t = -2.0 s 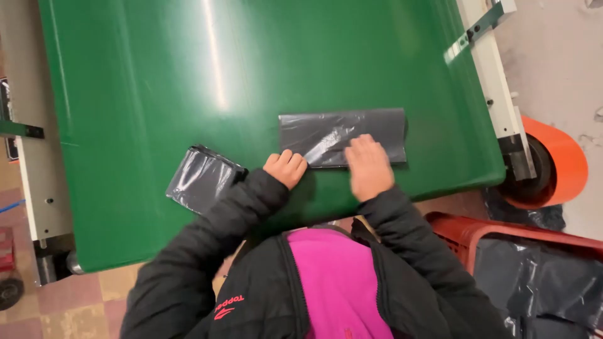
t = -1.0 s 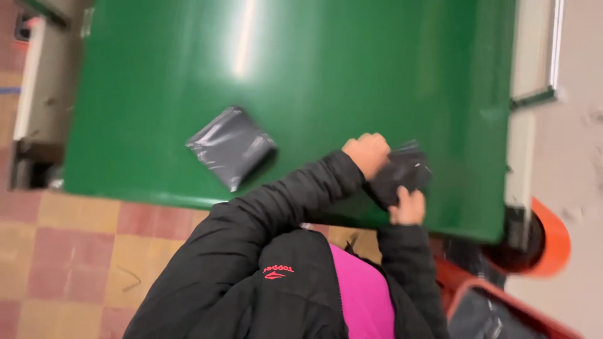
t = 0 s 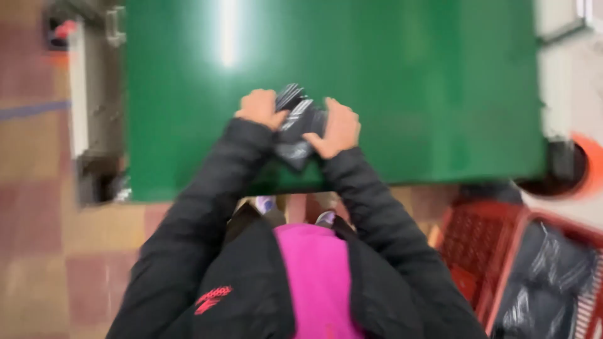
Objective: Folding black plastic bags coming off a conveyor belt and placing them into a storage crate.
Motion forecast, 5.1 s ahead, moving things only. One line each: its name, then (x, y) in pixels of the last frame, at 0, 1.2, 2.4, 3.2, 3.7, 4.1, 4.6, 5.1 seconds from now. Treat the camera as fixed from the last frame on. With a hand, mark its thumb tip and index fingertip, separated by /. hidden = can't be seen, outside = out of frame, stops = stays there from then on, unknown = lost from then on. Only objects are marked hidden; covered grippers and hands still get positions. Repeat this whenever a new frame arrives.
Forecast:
black plastic bag: (300, 130) (552, 297) hidden hidden hidden hidden hidden hidden
black plastic bag: hidden hidden outside (322, 97) (298, 108) (289, 101) (273, 108) (289, 119)
left hand: (286, 113)/(272, 100) (472, 214)/(492, 204) (356, 179)/(342, 183) (265, 185)/(269, 173) (233, 90)/(227, 99) (230, 101)/(221, 99) (300, 142)/(296, 111) (225, 90)/(261, 97)
right hand: (304, 136)/(327, 97) (565, 322)/outside (540, 221)/(577, 198) (339, 201)/(342, 174) (361, 131)/(367, 126) (344, 58)/(349, 55) (327, 81)/(343, 60) (329, 86)/(331, 73)

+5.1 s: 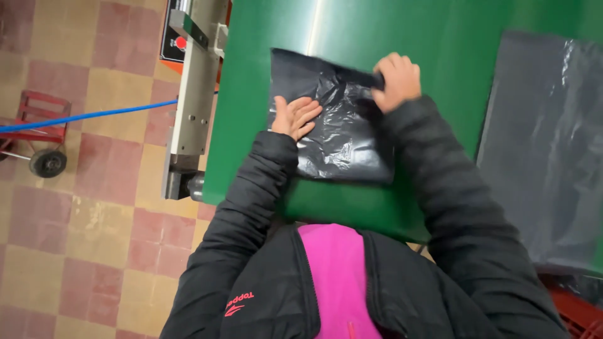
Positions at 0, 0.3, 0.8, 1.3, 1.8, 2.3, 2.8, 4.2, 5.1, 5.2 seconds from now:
black plastic bag: (334, 121) (335, 139) (345, 157) (294, 178) (348, 175) (411, 48) stops
black plastic bag: (546, 151) (546, 151) (546, 151) (546, 151) (546, 151) (546, 151) outside outside outside outside
left hand: (277, 94)/(310, 99) (261, 94)/(294, 105) (350, 150)/(346, 123) (270, 202)/(264, 203) (320, 164)/(312, 163) (406, 220)/(409, 196) (510, 172)/(532, 164) outside (537, 122)/(528, 116) (586, 102)/(553, 100)
right hand: (375, 87)/(378, 74) (378, 165)/(378, 165) (330, 138)/(340, 118) (306, 203)/(291, 179) (360, 184)/(352, 171) (433, 234)/(428, 220) (567, 198)/(559, 185) outside (551, 127)/(564, 98) (556, 129)/(551, 111)

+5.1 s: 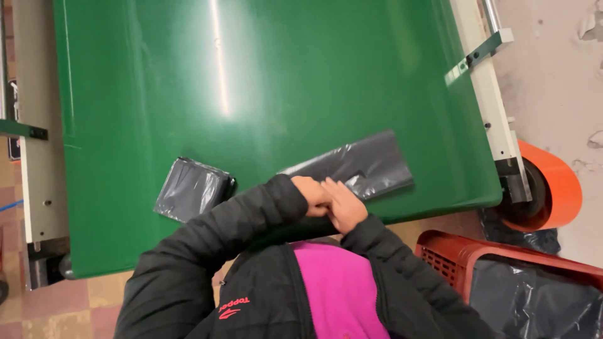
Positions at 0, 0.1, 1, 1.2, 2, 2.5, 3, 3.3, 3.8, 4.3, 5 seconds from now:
black plastic bag: (351, 171) (360, 167) (299, 164) (188, 180) (201, 206) (459, 334) outside outside (526, 335) outside hidden
black plastic bag: hidden hidden hidden hidden hidden hidden hidden hidden hidden (178, 158) (174, 196)
left hand: (325, 205)/(321, 199) (343, 186)/(331, 184) (292, 169)/(288, 165) (184, 169)/(178, 162) (199, 195)/(190, 182) (415, 296)/(442, 286) outside outside (494, 327)/(529, 335) (345, 295)/(351, 256) (188, 292)/(181, 266)
right hand: (329, 209)/(322, 189) (338, 207)/(325, 196) (326, 175)/(334, 155) (231, 194)/(237, 174) (213, 207)/(224, 163) (430, 307)/(443, 290) outside outside outside (378, 295)/(395, 283) (256, 257)/(233, 243)

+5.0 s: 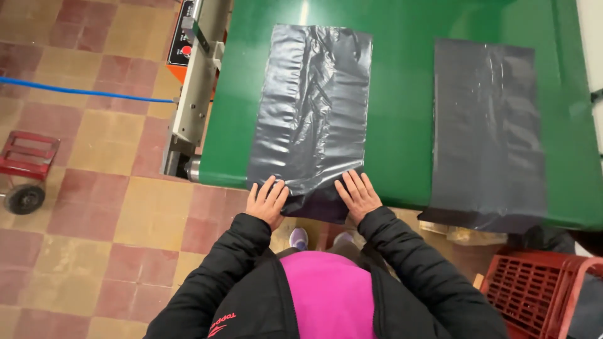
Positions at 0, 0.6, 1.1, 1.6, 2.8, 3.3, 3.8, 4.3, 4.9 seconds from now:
black plastic bag: (312, 121) (306, 107) (305, 75) (295, 79) (304, 134) (304, 156) (302, 162) (297, 164) (318, 118)
black plastic bag: (488, 134) (488, 134) (488, 134) (488, 134) (488, 134) (488, 134) (488, 134) (488, 134) (511, 119)
left hand: (282, 213)/(286, 187) (257, 120)/(268, 144) (241, 86)/(236, 92) (242, 93)/(232, 85) (243, 118)/(252, 113) (266, 192)/(262, 190) (268, 162)/(268, 161) (280, 160)/(261, 151) (452, 217)/(459, 214)
right hand: (349, 200)/(336, 181) (333, 176)/(323, 163) (349, 52)/(360, 54) (335, 56)/(344, 36) (339, 144)/(335, 142) (298, 195)/(288, 176) (310, 180)/(303, 170) (329, 209)/(320, 200) (473, 246)/(478, 229)

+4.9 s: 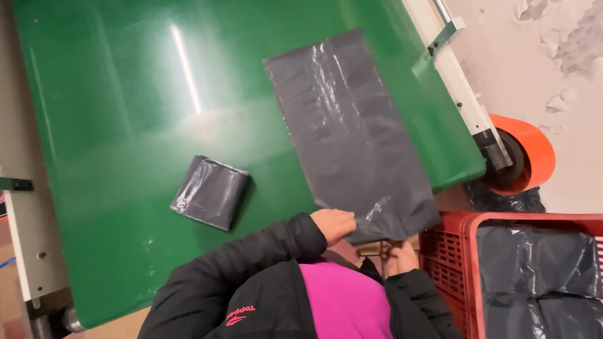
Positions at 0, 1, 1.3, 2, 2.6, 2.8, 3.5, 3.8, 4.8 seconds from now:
black plastic bag: (351, 139) (339, 118) (342, 104) (358, 117) (378, 133) (375, 135) (291, 142) (251, 148) (517, 281)
left hand: (345, 233)/(350, 228) (286, 73)/(281, 76) (329, 81)/(323, 79) (321, 144)/(319, 122) (349, 97)/(349, 118) (357, 117)/(346, 117) (261, 134)/(253, 133) (217, 136)/(204, 136) (523, 272)/(567, 263)
right hand: (390, 248)/(391, 231) (368, 65)/(372, 41) (365, 55)/(367, 45) (392, 134)/(388, 125) (388, 154)/(382, 149) (389, 145)/(383, 148) (299, 151)/(307, 137) (257, 149)/(271, 132) (532, 292)/(550, 282)

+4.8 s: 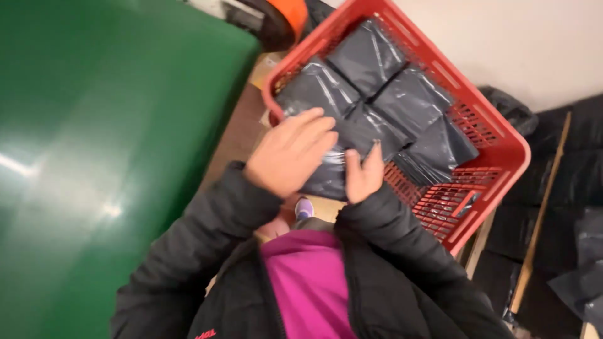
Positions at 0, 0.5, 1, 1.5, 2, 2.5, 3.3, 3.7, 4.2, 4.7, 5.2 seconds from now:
black plastic bag: (330, 160) (348, 151) (333, 157) hidden hidden hidden hidden hidden hidden hidden hidden
left hand: (317, 161)/(330, 133) (336, 164)/(360, 141) (306, 201)/(306, 167) (142, 327)/(110, 323) outside/(119, 333) outside outside outside outside outside (2, 300)/(24, 299)
right hand: (351, 151)/(358, 132) (361, 159)/(377, 152) (348, 161)/(362, 168) (175, 280)/(137, 297) (186, 237)/(184, 240) (36, 229)/(41, 231) outside outside (5, 256)/outside (18, 305)/outside (65, 268)/(52, 268)

